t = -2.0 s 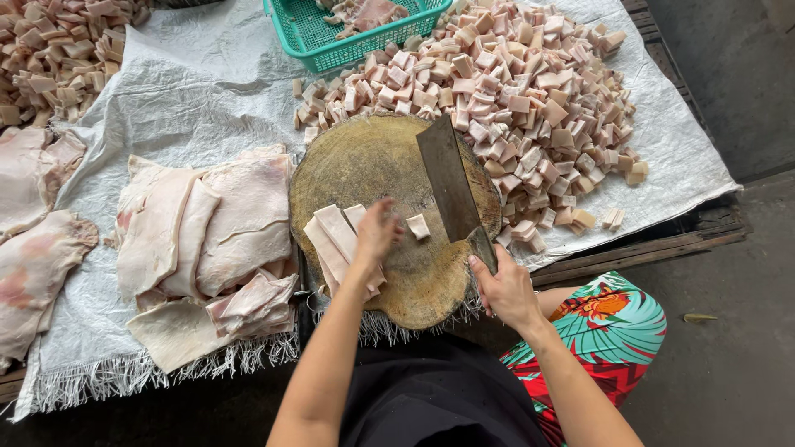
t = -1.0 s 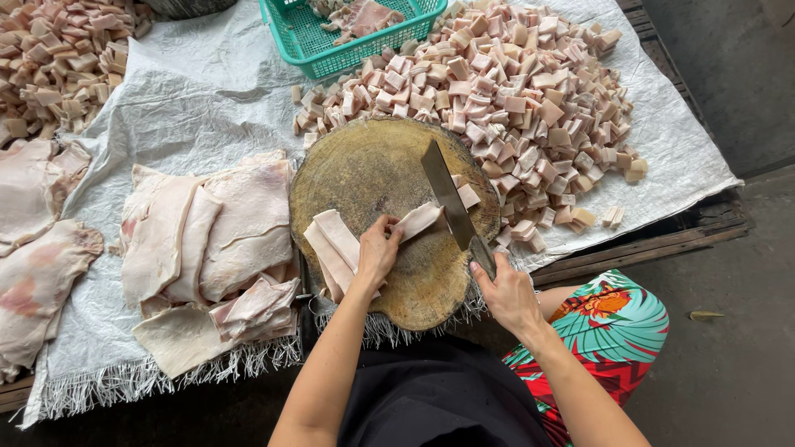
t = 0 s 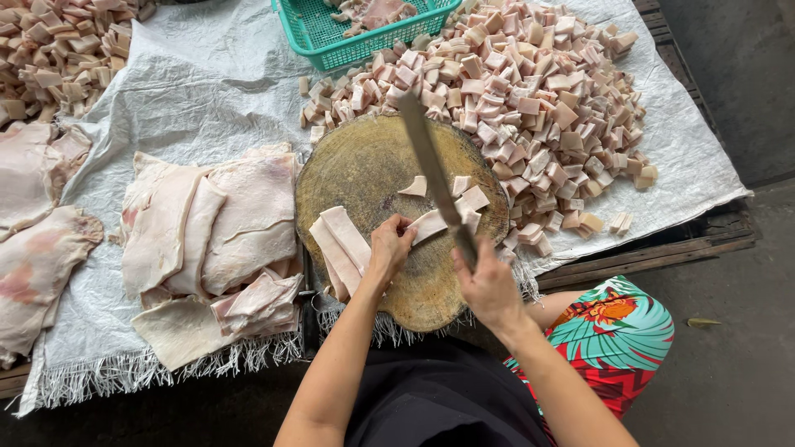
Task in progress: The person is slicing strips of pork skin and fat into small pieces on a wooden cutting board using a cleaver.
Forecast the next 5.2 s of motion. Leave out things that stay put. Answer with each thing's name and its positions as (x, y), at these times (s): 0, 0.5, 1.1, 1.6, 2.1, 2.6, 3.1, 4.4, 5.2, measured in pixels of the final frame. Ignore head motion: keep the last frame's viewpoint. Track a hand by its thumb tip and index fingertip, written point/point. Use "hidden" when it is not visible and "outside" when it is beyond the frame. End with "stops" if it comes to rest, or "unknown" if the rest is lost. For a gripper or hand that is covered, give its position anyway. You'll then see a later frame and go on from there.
metal cleaver: (434, 171) (444, 162) (444, 200) (489, 160) (439, 223) (465, 209) (459, 193) (441, 205) (446, 187)
pork skin strip: (427, 225) (416, 228) (413, 236) hidden hidden hidden hidden hidden hidden
pork skin strip: (347, 237) (347, 237) (347, 237) (347, 237) (357, 246) (419, 219) (416, 245) (411, 252) (410, 240)
left hand: (412, 228)/(409, 226) (406, 226)/(404, 220) (416, 239)/(404, 221) (446, 197)/(440, 160) (342, 223)/(328, 210) (399, 210)/(399, 181) (385, 254)/(377, 249) (371, 247)/(383, 237) (383, 246)/(384, 232)
right hand: (455, 255)/(469, 251) (470, 253)/(482, 248) (475, 255)/(475, 264) (494, 240)/(497, 241) (472, 281)/(484, 275) (488, 275)/(505, 261) (484, 267)/(495, 255) (470, 271)/(488, 262) (468, 245)/(477, 248)

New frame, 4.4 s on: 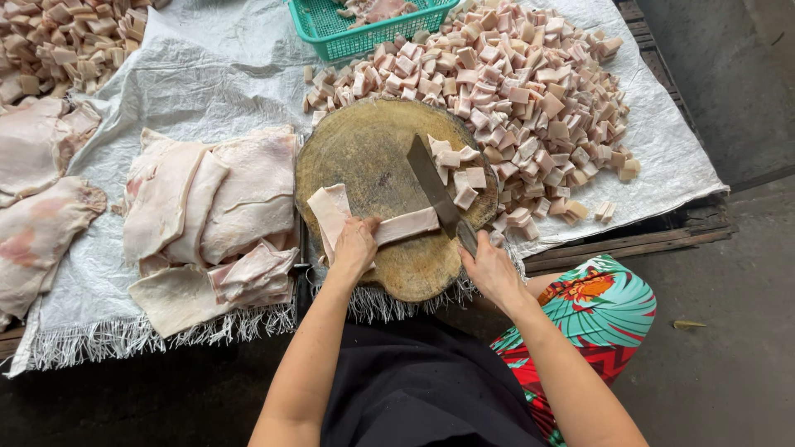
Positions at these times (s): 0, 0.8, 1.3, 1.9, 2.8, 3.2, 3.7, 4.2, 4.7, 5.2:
metal cleaver: (435, 186) (440, 167) (417, 189) (413, 182) (414, 191) (434, 120) (424, 184) (401, 198) (411, 214) (452, 196)
pork skin strip: (405, 226) (405, 216) (405, 215) (405, 216) (403, 213) (407, 208) (405, 212) (400, 212) hidden hidden
pork skin strip: (330, 212) (330, 212) (330, 212) (330, 212) (330, 212) (330, 212) (330, 212) (330, 212) (334, 211) (341, 200)
left hand: (367, 226)/(378, 218) (378, 226)/(380, 213) (385, 223)/(387, 212) (378, 229)/(388, 218) (389, 213)/(384, 210) (394, 214)/(391, 209) (392, 214)/(393, 210) (392, 215)/(388, 212) (321, 196)/(307, 188) (340, 208)/(332, 204)
right hand: (461, 250)/(478, 243) (459, 221)/(468, 227) (440, 242)/(458, 235) (443, 235)/(457, 233) (440, 242)/(454, 242) (458, 218)/(470, 215) (452, 246)/(465, 249) (429, 259)/(446, 254) (449, 274)/(459, 272) (475, 253)/(488, 249)

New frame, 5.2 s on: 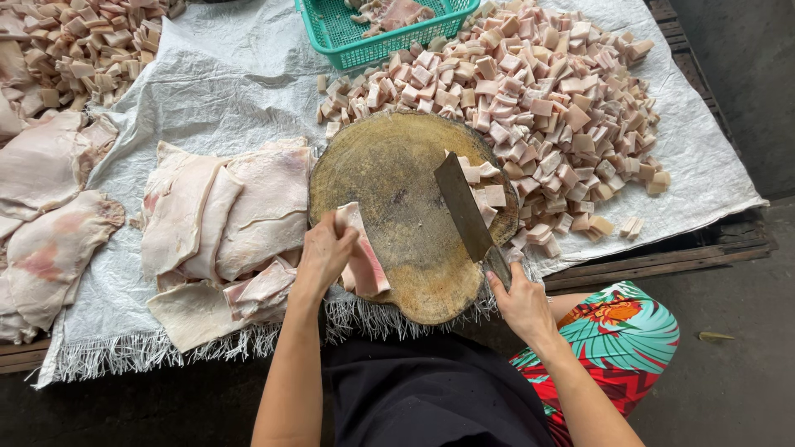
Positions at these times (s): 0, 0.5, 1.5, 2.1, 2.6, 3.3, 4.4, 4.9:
metal cleaver: (466, 212) (467, 212) (447, 182) (442, 208) (467, 137) (442, 148) (412, 215) (427, 224)
pork skin strip: (354, 242) (415, 228) (413, 230) (404, 239) (420, 229) (417, 229) (407, 236) hidden
pork skin strip with red patch: hidden (349, 226) (349, 226) (349, 226) (349, 226) (349, 226) (349, 226) (362, 256)
left hand: (352, 226)/(344, 222) (393, 242)/(391, 226) (385, 240)/(382, 235) (377, 241)/(377, 238) (395, 235)/(393, 231) (400, 232)/(398, 229) (399, 231)/(396, 227) (343, 204)/(340, 189)
right hand: (490, 273)/(504, 267) (487, 275)/(504, 269) (474, 254)/(487, 251) (475, 268)/(487, 269) (478, 250)/(494, 243) (470, 246)/(482, 243) (447, 277)/(461, 275) (466, 294)/(477, 287)

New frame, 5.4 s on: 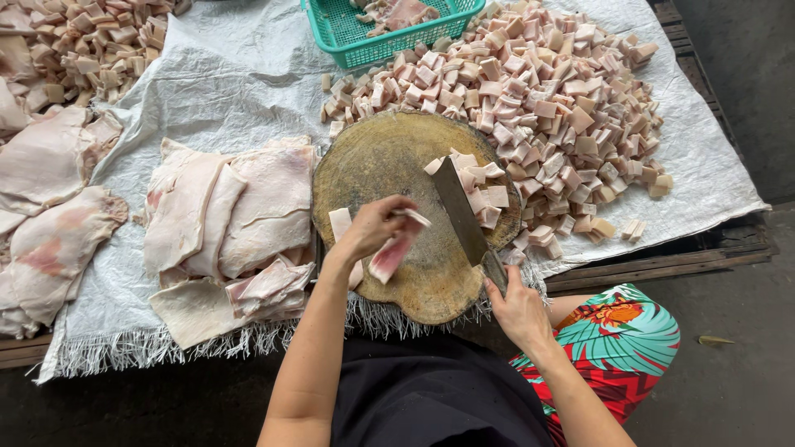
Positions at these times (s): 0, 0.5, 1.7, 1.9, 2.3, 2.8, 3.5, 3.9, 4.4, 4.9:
metal cleaver: (462, 216) (463, 214) (452, 153) (430, 195) (453, 197) (432, 186) (427, 173) (431, 187) (412, 212) (495, 175)
pork skin strip with red patch: (396, 245) (430, 239) (404, 237) (409, 238) (397, 236) (414, 230) (418, 229) (410, 230) (405, 233) (416, 221)
large handful of pork cubes: (479, 186) (479, 186) (479, 186) (479, 186) (479, 186) (479, 186) (479, 186) (479, 186) (479, 186) (452, 191)
left hand: (407, 220)/(417, 212) (404, 248)/(398, 241) (384, 245)/(381, 245) (387, 244)/(382, 244) (380, 238)/(377, 237) (398, 235)/(396, 235) (405, 231)/(402, 231) (404, 230)/(402, 227) (405, 234)/(397, 227) (418, 223)/(407, 207)
right hand: (488, 280)/(502, 269) (488, 282)/(503, 280) (475, 249)/(489, 242) (452, 271)/(470, 264) (476, 259)/(489, 260) (454, 263)/(471, 261) (452, 261)/(466, 258) (459, 261)/(471, 256) (438, 274)/(454, 270) (508, 251)/(517, 249)

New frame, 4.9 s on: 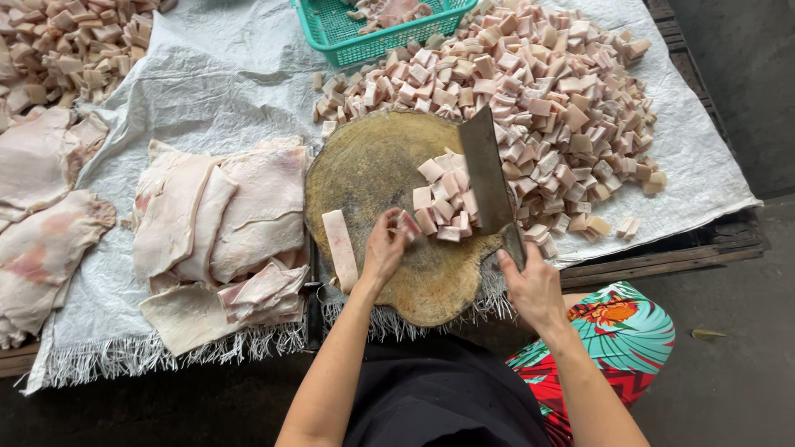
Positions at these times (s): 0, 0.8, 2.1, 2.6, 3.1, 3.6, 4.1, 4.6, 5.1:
metal cleaver: (488, 178) (533, 139) (464, 198) (477, 208) (483, 206) (453, 162) (452, 200) (436, 209) (448, 166)
narrow pork skin strip: (340, 248) (340, 248) (345, 239) (387, 210) (424, 230) (424, 234) stops
large handful of pork cubes: (445, 197) (535, 86) hidden hidden hidden hidden hidden hidden hidden
left hand: (411, 225)/(400, 209) (471, 155)/(479, 108) (357, 259)/(329, 258) (402, 229)/(393, 220) (399, 245)/(395, 243) (394, 243)/(390, 239) (397, 244)/(394, 240) (402, 245)/(396, 242) (411, 244)/(406, 242)
right hand: (502, 254)/(511, 252) (519, 205)/(528, 209) (483, 272)/(493, 260) (489, 276)/(505, 263) (496, 273)/(511, 260) (481, 263)/(492, 248) (477, 264)/(485, 259) (463, 272)/(477, 261) (469, 267)/(481, 259)

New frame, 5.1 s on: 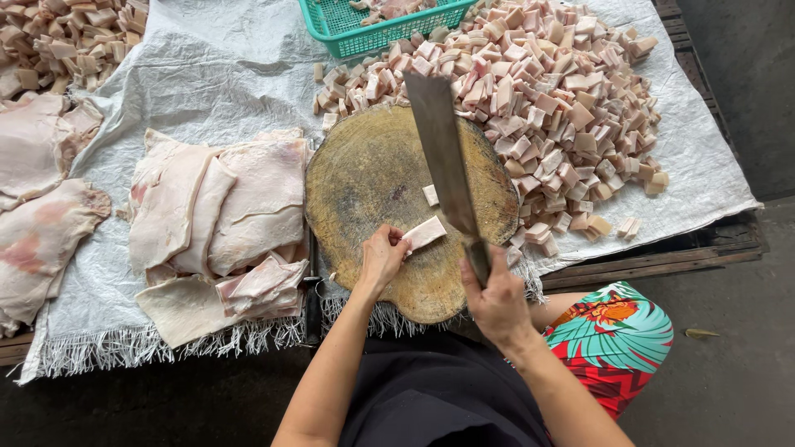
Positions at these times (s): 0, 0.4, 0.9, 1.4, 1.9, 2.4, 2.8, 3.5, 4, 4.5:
metal cleaver: (443, 161) (436, 198) (413, 217) (492, 188) (496, 197) (504, 204) (507, 202) (446, 205) (450, 207) (453, 205)
broad slab of pork skin: (165, 206) (165, 206) (165, 206) (165, 206) (165, 206) (165, 206) (165, 206) (165, 206) (165, 195) (127, 191)
small handful of pork cubes: hidden hidden (438, 201) (438, 201) (464, 191) (509, 58) hidden hidden hidden hidden
left hand: (405, 240)/(400, 238) (407, 239)/(402, 236) (409, 237)/(404, 233) (437, 238)/(406, 193) (467, 204)/(465, 182) (524, 82)/(522, 53) (454, 124)/(463, 112) (235, 240)/(192, 233) (144, 238)/(144, 219) (88, 149)/(90, 174)
right hand: (464, 265)/(476, 257) (461, 264)/(471, 265) (439, 277)/(458, 271) (500, 247)/(498, 254) (497, 268)/(503, 270) (503, 271)/(509, 268) (504, 269)/(511, 268) (466, 268)/(480, 267) stops

